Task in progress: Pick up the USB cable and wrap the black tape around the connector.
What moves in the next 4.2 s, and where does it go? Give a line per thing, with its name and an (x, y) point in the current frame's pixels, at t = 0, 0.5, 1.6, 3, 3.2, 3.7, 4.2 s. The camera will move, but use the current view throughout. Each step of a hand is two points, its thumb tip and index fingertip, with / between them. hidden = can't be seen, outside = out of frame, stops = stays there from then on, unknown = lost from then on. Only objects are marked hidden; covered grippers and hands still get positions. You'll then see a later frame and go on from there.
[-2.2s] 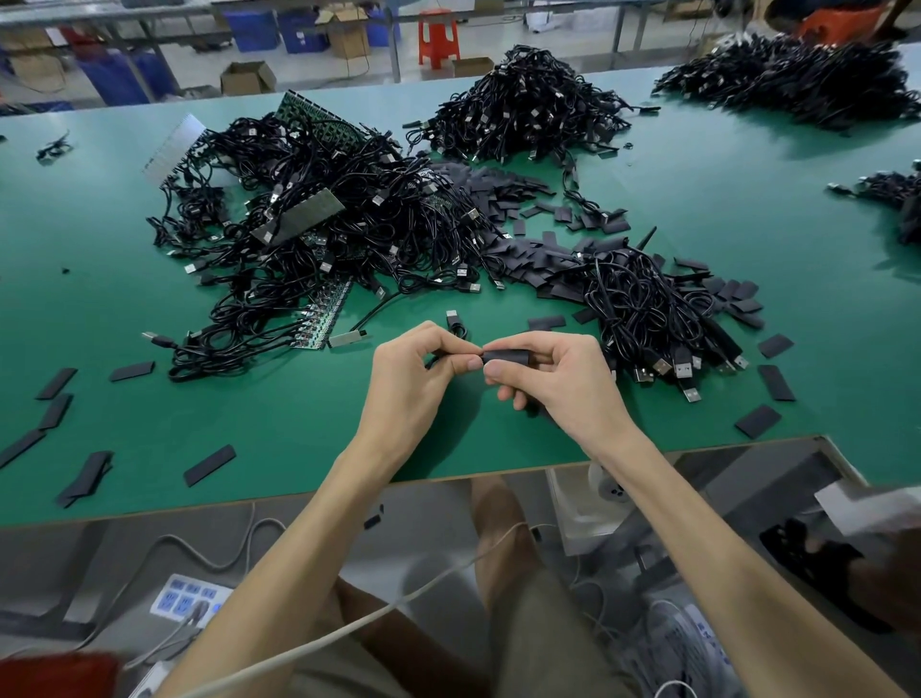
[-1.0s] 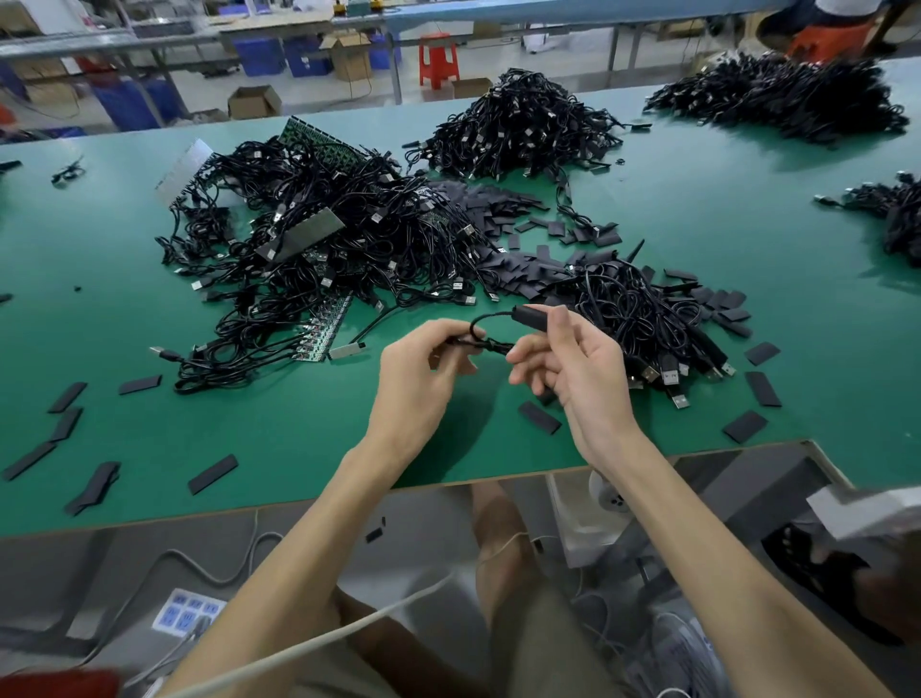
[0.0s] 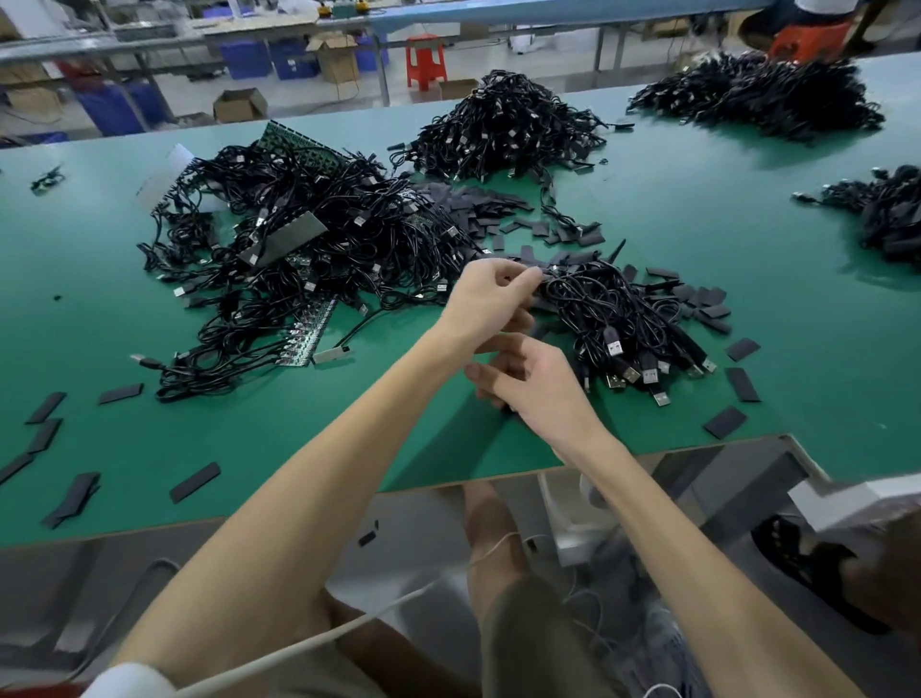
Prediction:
black coiled USB cable: (396, 299) (386, 303) (410, 316) (407, 305) stops
flat black sleeve: (516, 416) (516, 416) (516, 416) (471, 332) (474, 337) (477, 332) (483, 334)
left hand: (532, 274)/(532, 283) (367, 344)/(341, 337) (436, 366)/(430, 362) (428, 331)/(434, 338) (425, 334)/(435, 334) (425, 338)/(430, 338) (423, 339)/(430, 340)
right hand: (464, 365)/(472, 355) (476, 356)/(469, 352) (516, 370)/(489, 326) (460, 339)/(467, 329) (452, 344)/(467, 323) (467, 334)/(459, 324) (469, 336)/(460, 331)

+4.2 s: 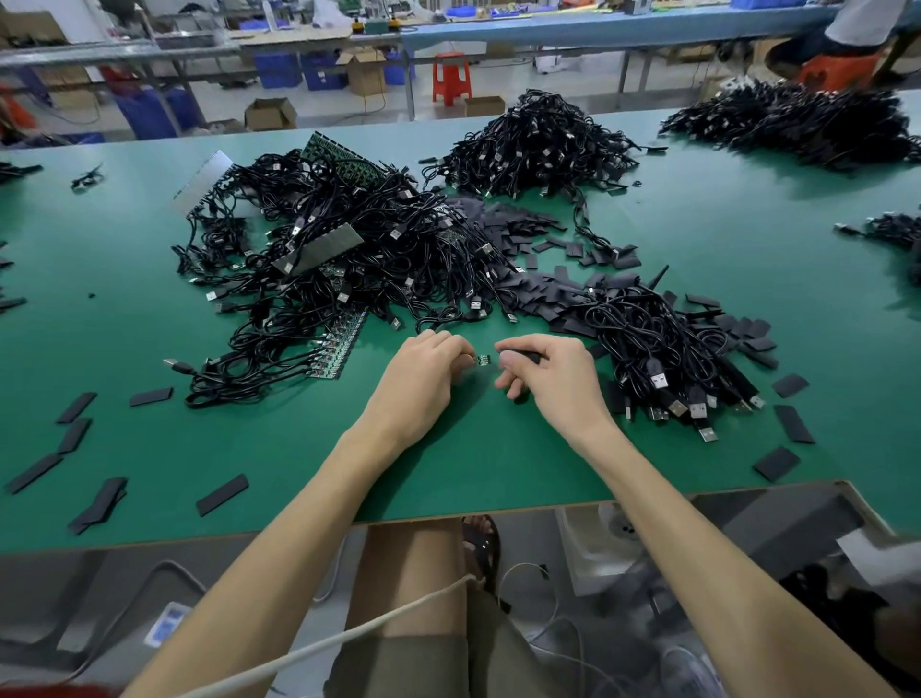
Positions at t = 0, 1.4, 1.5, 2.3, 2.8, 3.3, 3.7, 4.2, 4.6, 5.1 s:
flat black sleeve: (524, 357) (510, 364) (514, 360) (513, 365) (511, 359) (509, 359) (508, 355) (510, 358) (508, 362) (503, 367)
left hand: (459, 358)/(465, 359) (479, 363)/(485, 358) (479, 368)/(485, 350) (479, 360)/(475, 365) (487, 355)/(485, 349) (487, 345)/(482, 350) (479, 356)/(486, 347) (476, 362)/(479, 353) (470, 365)/(478, 357) (456, 365)/(476, 358)
right hand: (507, 358)/(498, 351) (493, 375)/(497, 363) (498, 368)/(501, 357) (497, 368)/(491, 363) (497, 364)/(492, 360) (497, 362)/(494, 357) (497, 361)/(495, 352) (491, 365)/(493, 352) (488, 371)/(493, 356) (483, 375)/(488, 360)

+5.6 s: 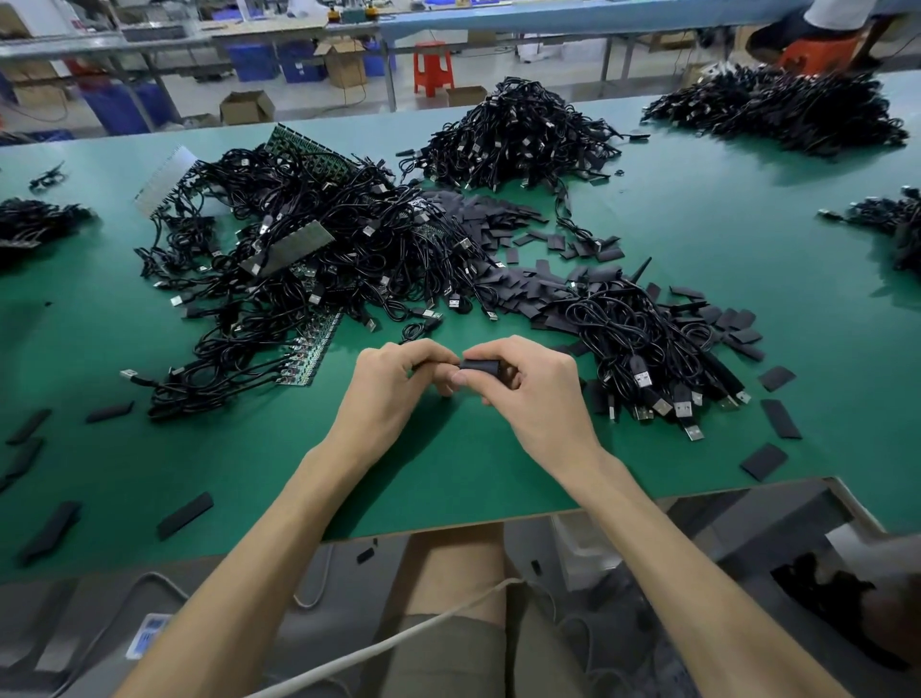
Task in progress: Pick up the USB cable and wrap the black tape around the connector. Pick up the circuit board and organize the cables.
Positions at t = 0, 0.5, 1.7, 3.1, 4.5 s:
black coiled USB cable: (422, 331) (423, 329) (601, 301) (607, 317) (607, 317)
flat black sleeve: (481, 368) (479, 362) (592, 275) hidden hidden
circuit board panel with cables: (308, 350) (308, 350) (308, 350) (334, 336) (312, 325)
left hand: (446, 366)/(457, 366) (457, 362)/(453, 358) (582, 292)/(570, 269) (358, 360)/(342, 356) (299, 361)/(295, 341)
right hand: (456, 373)/(463, 359) (495, 343)/(475, 339) (504, 352)/(494, 353) (494, 354)/(486, 354) (492, 361)/(483, 358)

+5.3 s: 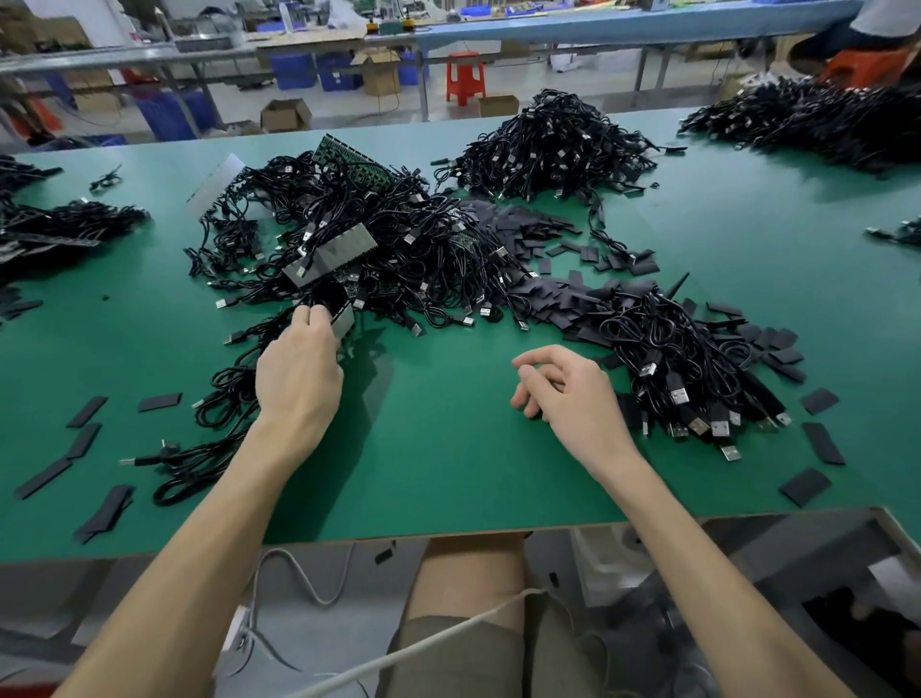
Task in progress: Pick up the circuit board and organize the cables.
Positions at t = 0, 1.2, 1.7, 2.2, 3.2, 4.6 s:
circuit board panel with cables: (340, 322) (437, 361) (524, 369) (527, 347) (553, 342) (551, 356)
left hand: (318, 344)/(321, 342) (445, 406)/(461, 386) (511, 361)/(526, 367) (414, 298)/(427, 321) (379, 276)/(402, 300) (487, 331)/(473, 355)
right hand: (526, 369)/(516, 369) (494, 367)/(489, 386) (519, 345)/(505, 347) (521, 352)/(521, 335) (547, 339)/(544, 322) (570, 322)/(536, 330)

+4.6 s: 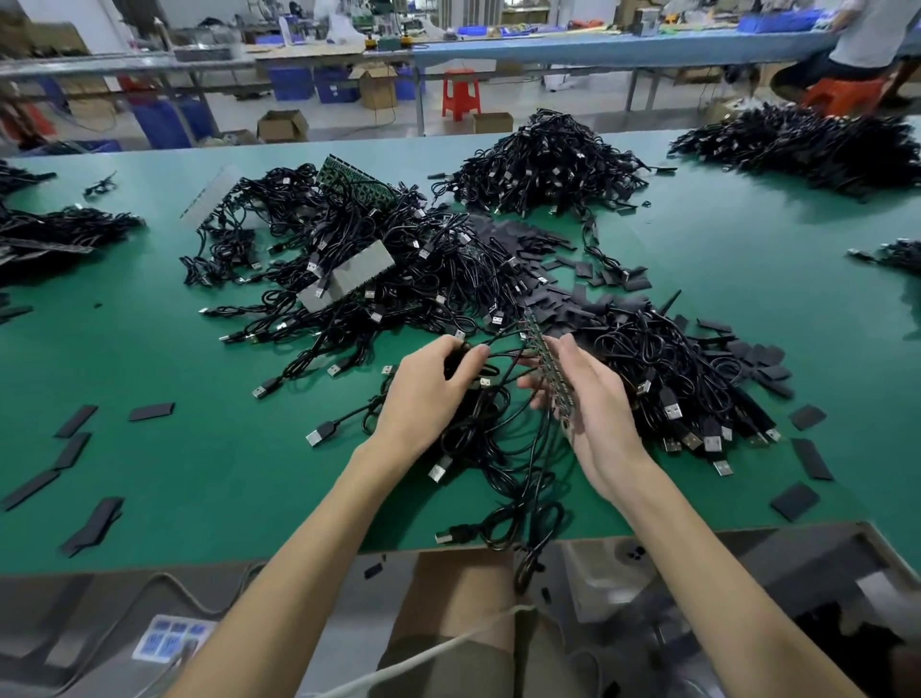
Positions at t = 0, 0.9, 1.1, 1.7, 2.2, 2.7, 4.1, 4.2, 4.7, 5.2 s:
circuit board panel with cables: (548, 371) (535, 361) (535, 362) (516, 376) (512, 340) (535, 328) (563, 344) (568, 341) (559, 330) (554, 328)
black USB cable with small board: hidden (538, 529) (538, 523) (534, 514) (532, 481) (531, 480) (525, 522) (527, 517) (565, 463) (580, 464)
left hand: (484, 345)/(470, 368) (536, 389)/(524, 383) (516, 379)/(517, 379) (502, 374)/(499, 410) (491, 313)/(501, 357) (498, 330)/(511, 342) (519, 361)/(522, 362) (537, 349)/(541, 354) (536, 315)/(536, 320) (539, 352)/(544, 335)
right hand: (566, 337)/(532, 344) (533, 350)/(544, 338) (526, 356)/(547, 332) (525, 359)/(533, 348) (521, 368)/(539, 334) (516, 380)/(550, 324) (543, 354)/(577, 344) (541, 351)/(570, 343) (566, 343)/(537, 363) (565, 339)/(551, 356)

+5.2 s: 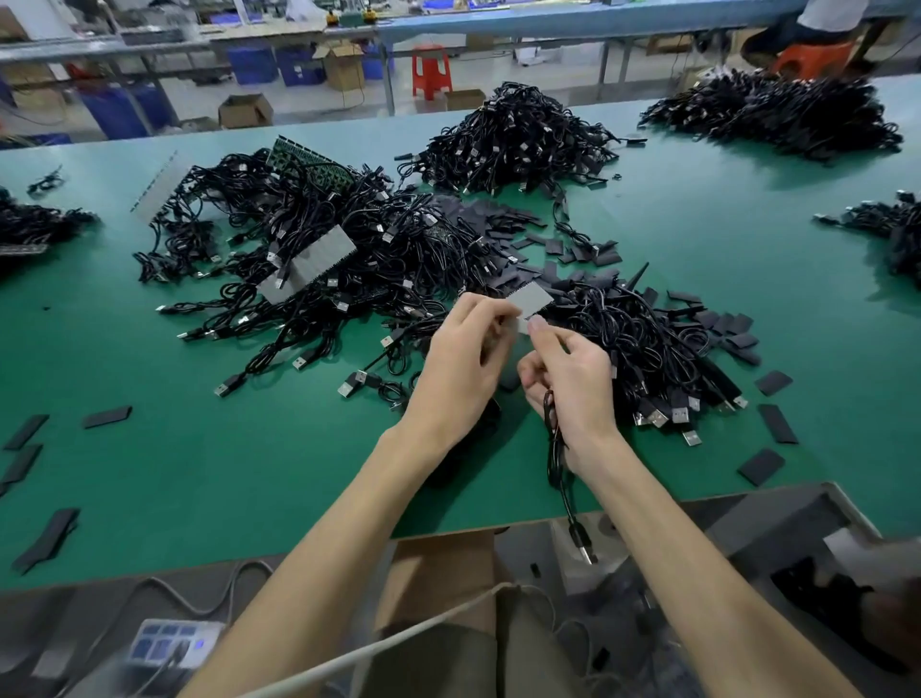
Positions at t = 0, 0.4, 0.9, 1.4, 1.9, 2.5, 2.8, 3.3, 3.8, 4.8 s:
circuit board panel with cables: (515, 307) (469, 321) (393, 376) (324, 383) stops
black USB cable with small board: (555, 443) (556, 443) (553, 436) (549, 435) (545, 448) (543, 457) (546, 462) (552, 465) (554, 466) (550, 458)
flat black sleeve: (509, 380) (509, 380) (509, 380) (503, 373) (439, 346) (468, 363) (473, 358) (471, 350) (461, 349) (472, 356)
left hand: (509, 333)/(513, 315) (456, 362)/(479, 326) (384, 384)/(400, 350) (516, 365)/(505, 350) (434, 332)/(438, 345) (470, 357)/(456, 347) (480, 366)/(474, 354) (470, 361)/(471, 340) (464, 358)/(464, 337) (457, 364)/(472, 346)
right hand: (535, 318)/(522, 336) (553, 322)/(541, 332) (557, 316)/(539, 338) (550, 317)/(536, 335) (512, 335)/(497, 347) (493, 349)/(486, 351) (495, 352)/(497, 355) (501, 336)/(503, 350) (504, 340)/(512, 344) (492, 346)/(497, 356)

